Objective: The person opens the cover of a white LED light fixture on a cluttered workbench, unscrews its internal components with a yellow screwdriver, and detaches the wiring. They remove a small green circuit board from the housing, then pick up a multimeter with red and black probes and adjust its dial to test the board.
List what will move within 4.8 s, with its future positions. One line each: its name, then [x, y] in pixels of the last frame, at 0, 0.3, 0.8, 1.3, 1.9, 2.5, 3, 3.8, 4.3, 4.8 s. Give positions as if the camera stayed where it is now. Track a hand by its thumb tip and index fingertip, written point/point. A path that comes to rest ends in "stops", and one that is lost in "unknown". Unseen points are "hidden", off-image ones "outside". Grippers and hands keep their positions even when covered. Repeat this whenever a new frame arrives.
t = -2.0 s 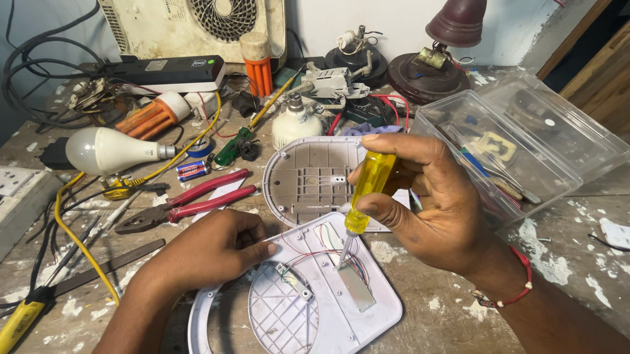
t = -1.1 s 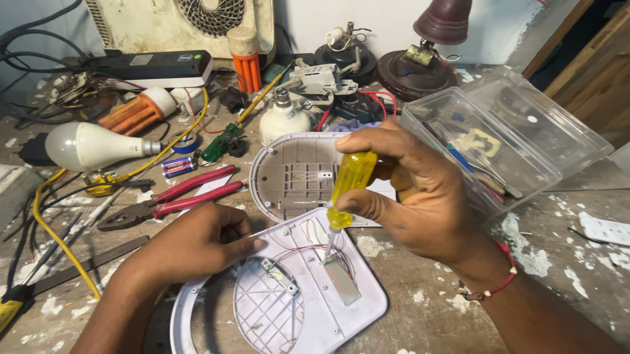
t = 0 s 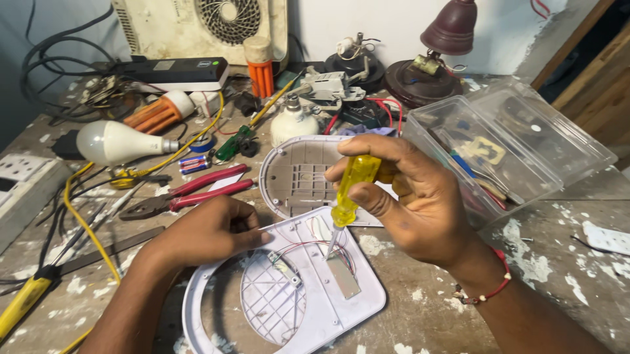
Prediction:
left hand: [268, 241]/[253, 246] [263, 225]/[254, 233] [244, 206]/[226, 212] [254, 211]/[237, 213] [254, 212]/[236, 216] [253, 212]/[238, 217] [254, 213]/[238, 216] [253, 214]/[235, 222] stops
right hand: [353, 194]/[348, 146] [368, 186]/[357, 135] [363, 205]/[369, 138] [373, 193]/[375, 137] [380, 196]/[375, 144] [377, 194]/[375, 141] [374, 196]/[374, 143] [364, 206]/[373, 145] [375, 203]/[370, 156] [374, 203]/[373, 148]

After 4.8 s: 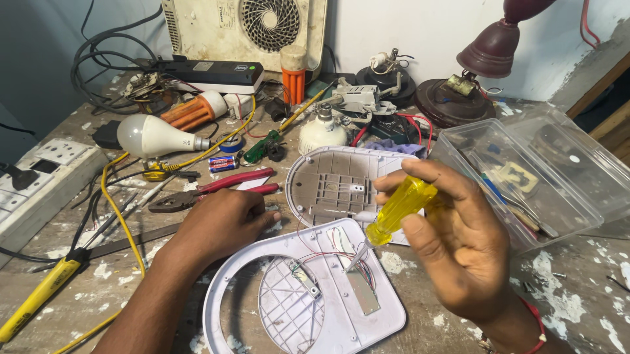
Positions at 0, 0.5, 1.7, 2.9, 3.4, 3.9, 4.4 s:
yellow screwdriver: [388, 222] [387, 224] [388, 225] [391, 225] [393, 224] [397, 226] [445, 172]
right hand: [408, 224]/[412, 168] [404, 227]/[415, 172] [385, 235]/[395, 173] [395, 234]/[403, 174] [402, 230]/[410, 169] [389, 231]/[416, 167] [466, 157]/[517, 133]

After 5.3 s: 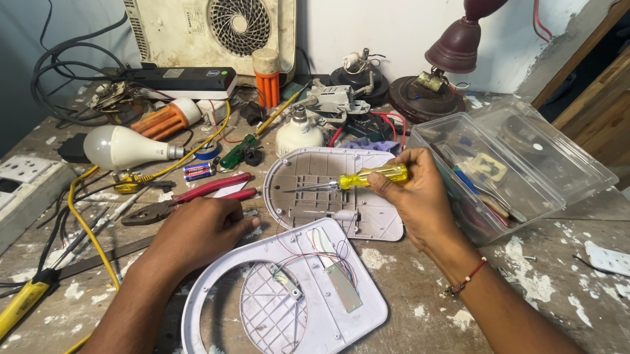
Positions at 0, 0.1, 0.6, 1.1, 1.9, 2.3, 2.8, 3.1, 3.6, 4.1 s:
small metal screw: hidden hidden hidden hidden hidden hidden [328, 268] [327, 268] [335, 248] [343, 226]
right hand: [375, 178]/[394, 162] [373, 179]/[391, 163] [371, 202]/[371, 182] [370, 202]/[372, 184] [363, 206]/[374, 182] [362, 205]/[372, 172] [340, 275]/[336, 263] [334, 278]/[333, 268] [333, 276]/[334, 261] [355, 228]/[347, 228]

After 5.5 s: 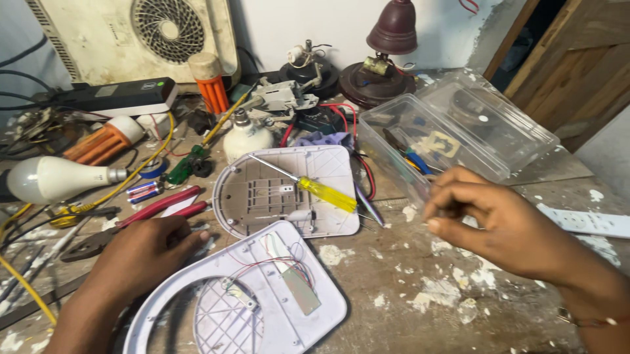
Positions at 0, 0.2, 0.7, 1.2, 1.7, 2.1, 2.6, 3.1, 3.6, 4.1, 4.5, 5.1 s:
yellow screwdriver: [305, 184] [305, 184] [305, 184] [305, 184] [305, 184] [305, 184] [305, 184] [304, 177] [322, 163] [337, 177] [343, 195] [335, 197]
small metal screw: [425, 222] [456, 250] [449, 267] hidden hidden hidden hidden hidden hidden hidden hidden hidden
left hand: [209, 237]/[186, 250] [204, 238]/[182, 254] [200, 237]/[177, 252] [200, 239]/[177, 255] [199, 240]/[175, 257] [200, 239]/[183, 251] [209, 233]/[191, 243] [205, 233]/[189, 239] [216, 229]/[206, 242] [219, 241]/[211, 248] [218, 252]/[211, 258] [218, 254]/[212, 258]
right hand: [428, 229]/[426, 223] [460, 258]/[461, 249] [457, 277]/[453, 263] [468, 272]/[460, 252] [496, 244]/[488, 223] [494, 216]/[487, 194] [341, 205]/[341, 181] [330, 195]/[329, 174] [352, 160]/[348, 145] [379, 149]/[373, 123] [372, 155]/[360, 123] [363, 170]/[360, 127]

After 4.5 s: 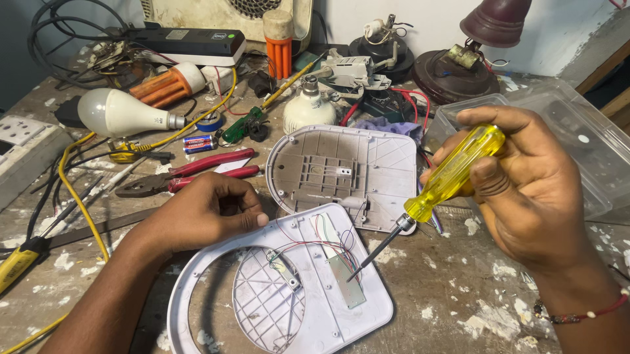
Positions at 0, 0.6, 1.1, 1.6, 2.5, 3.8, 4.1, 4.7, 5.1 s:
yellow screwdriver: [429, 199] [426, 200] [419, 203] [413, 206] [414, 206] [406, 214] [399, 211] stops
right hand: [478, 160]/[464, 120] [470, 176]/[469, 124] [462, 187]/[464, 134] [452, 188]/[455, 136] [454, 191]/[457, 137] [418, 223]/[445, 144] [420, 212]/[447, 122] [428, 210]/[446, 124] [429, 208]/[448, 124]

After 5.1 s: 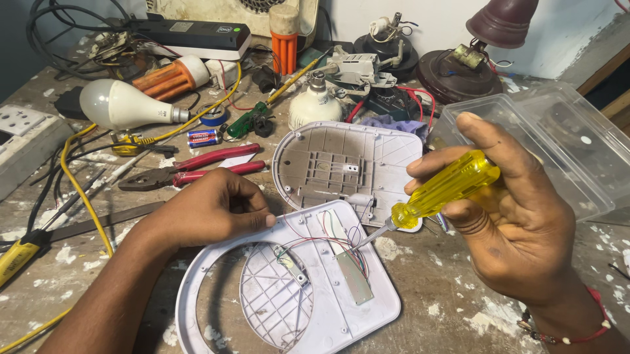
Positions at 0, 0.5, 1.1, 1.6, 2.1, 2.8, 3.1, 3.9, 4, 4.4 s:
yellow screwdriver: [416, 206] [415, 206] [418, 205] [418, 206] [415, 206] [405, 211] [408, 204] [407, 207] stops
right hand: [445, 205]/[466, 121] [442, 204]/[461, 123] [445, 201]/[468, 119] [445, 204]/[466, 123] [445, 212]/[465, 125] [415, 220]/[433, 125] [431, 206]/[446, 128] [429, 206]/[445, 131] [420, 211]/[441, 136] [427, 211]/[442, 140]

